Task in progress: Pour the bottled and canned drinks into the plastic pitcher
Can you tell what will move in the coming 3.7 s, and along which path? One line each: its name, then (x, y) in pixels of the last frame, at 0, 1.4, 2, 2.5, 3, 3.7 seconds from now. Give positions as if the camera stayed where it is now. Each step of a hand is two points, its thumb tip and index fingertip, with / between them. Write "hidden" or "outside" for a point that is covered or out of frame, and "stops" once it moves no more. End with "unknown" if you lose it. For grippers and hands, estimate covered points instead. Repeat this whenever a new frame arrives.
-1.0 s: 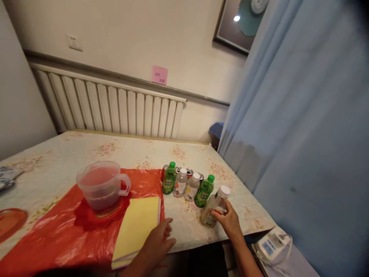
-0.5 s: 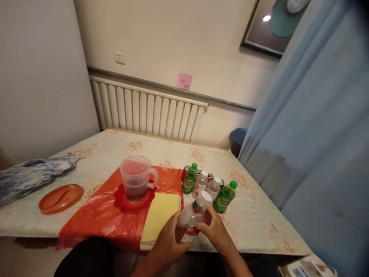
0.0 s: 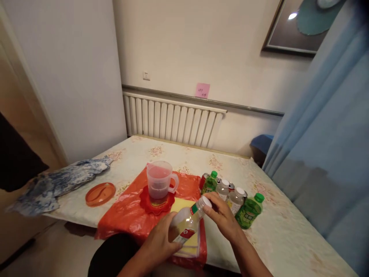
clear bottle with red label: (186, 223) (137, 180) (133, 168) (138, 162) (141, 162) (141, 194)
white bottle cap: (205, 203) (186, 212) (185, 223) (185, 223) (185, 222) (187, 214)
left hand: (178, 244)/(179, 214) (129, 193)/(131, 176) (121, 169)/(131, 162) (129, 159)/(137, 157) (132, 158)/(140, 157) (130, 206)/(137, 187)
right hand: (203, 205)/(200, 201) (185, 214)/(183, 205) (185, 224)/(184, 218) (185, 224)/(184, 218) (186, 225)/(185, 218) (187, 212)/(187, 208)

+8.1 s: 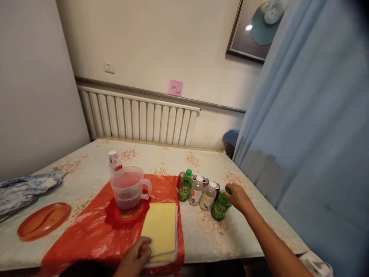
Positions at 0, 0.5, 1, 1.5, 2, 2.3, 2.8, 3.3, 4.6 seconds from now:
green tea bottle: (221, 205) (187, 224) (138, 206) (88, 188) (91, 178) (95, 175) (98, 172) (98, 174) (101, 232)
green bottle cap: (228, 190) (205, 202) (176, 201) (169, 218) (164, 229) (165, 230) (165, 230) (165, 230) (157, 219)
left hand: (152, 248)/(151, 244) (182, 254)/(176, 215) unknown
right hand: (227, 191)/(225, 191) (198, 203)/(197, 202) (179, 201)/(173, 202) (159, 228)/(159, 227) (165, 225)/(163, 224) (166, 224)/(164, 224) (166, 224)/(164, 224) (166, 224)/(164, 224) (157, 221)/(156, 214)

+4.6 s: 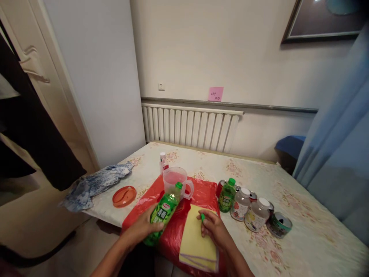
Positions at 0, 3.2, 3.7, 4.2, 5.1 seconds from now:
green tea bottle: (163, 212) (155, 167) (162, 172) stops
clear bottle with lemon label: (257, 215) (257, 215) (257, 215) (254, 214) (209, 234)
green bottle cap: (203, 218) (156, 158) stops
wide white bottle cap: (264, 202) (264, 202) (264, 202) (261, 201) (222, 215)
left hand: (164, 225)/(167, 205) (159, 181)/(151, 173) (160, 208)/(158, 204) unknown

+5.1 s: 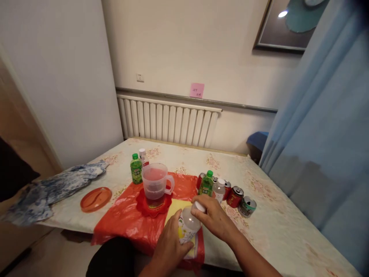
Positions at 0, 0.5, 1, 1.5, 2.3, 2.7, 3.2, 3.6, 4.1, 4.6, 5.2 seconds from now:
clear bottle with lemon label: (188, 225) (161, 224) (125, 189) (129, 174) (137, 168) (141, 166) (140, 167) (131, 176) (150, 225) (157, 235) (155, 230)
wide white bottle cap: (199, 206) (186, 207) (182, 218) (182, 222) (182, 222) (182, 222) (183, 222) (183, 222) (181, 206) (174, 210) (167, 209)
left hand: (187, 245)/(183, 210) (152, 243)/(161, 211) (121, 200)/(126, 180) (118, 181)/(128, 168) (129, 166)/(139, 162) (133, 165)/(142, 162) (132, 166)/(141, 162) (124, 185)/(129, 172) (148, 240)/(154, 213) (154, 254)/(162, 221) (153, 248)/(156, 216)
right hand: (193, 209)/(191, 206) (185, 208)/(179, 208) (180, 216)/(177, 214) (180, 222)/(177, 217) (181, 223)/(177, 217) (181, 223)/(178, 218) (181, 223)/(178, 217) (181, 223)/(178, 218) (181, 211)/(177, 200) (176, 217)/(168, 208) (173, 215)/(170, 194)

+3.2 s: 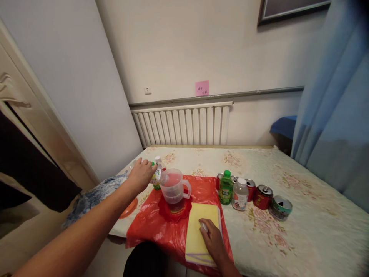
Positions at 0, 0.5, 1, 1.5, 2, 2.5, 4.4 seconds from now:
clear bottle with lemon label: (155, 175) (149, 184) (169, 230) (177, 241) (174, 236) (147, 207) (148, 186)
wide white bottle cap: (204, 227) (204, 227) (197, 211) (188, 217) (182, 215) (146, 190) (143, 175)
left hand: (147, 175)/(155, 170) (143, 193)/(146, 180) (170, 245)/(173, 218) (177, 259)/(182, 227) (176, 253)/(176, 221) (152, 213)/(144, 200) (149, 204)/(144, 198)
right hand: (202, 227)/(199, 221) (202, 228)/(199, 222) (199, 216)/(195, 204) (194, 223)/(184, 213) (191, 221)/(186, 199) (198, 231)/(195, 223) (197, 233)/(192, 230)

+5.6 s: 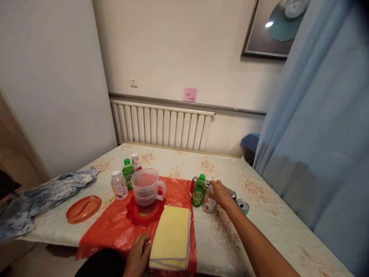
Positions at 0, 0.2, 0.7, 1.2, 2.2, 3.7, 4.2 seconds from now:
clear bottle with grapefruit label: (209, 199) (210, 203) (182, 229) (152, 242) (125, 223) (131, 173) (129, 174)
wide white bottle cap: (212, 187) (208, 192) (191, 210) (167, 223) (175, 210) (172, 232) (172, 232)
left hand: (151, 242)/(152, 239) (149, 239)/(149, 235) (180, 250)/(178, 214) (147, 264)/(154, 236) (117, 238)/(127, 219) (130, 174)/(132, 169) (127, 177)/(130, 170)
right hand: (211, 191)/(210, 185) (213, 195)/(212, 191) (185, 216)/(184, 213) (162, 229)/(158, 229) (172, 217)/(170, 206) (171, 237)/(169, 225) (171, 236)/(169, 225)

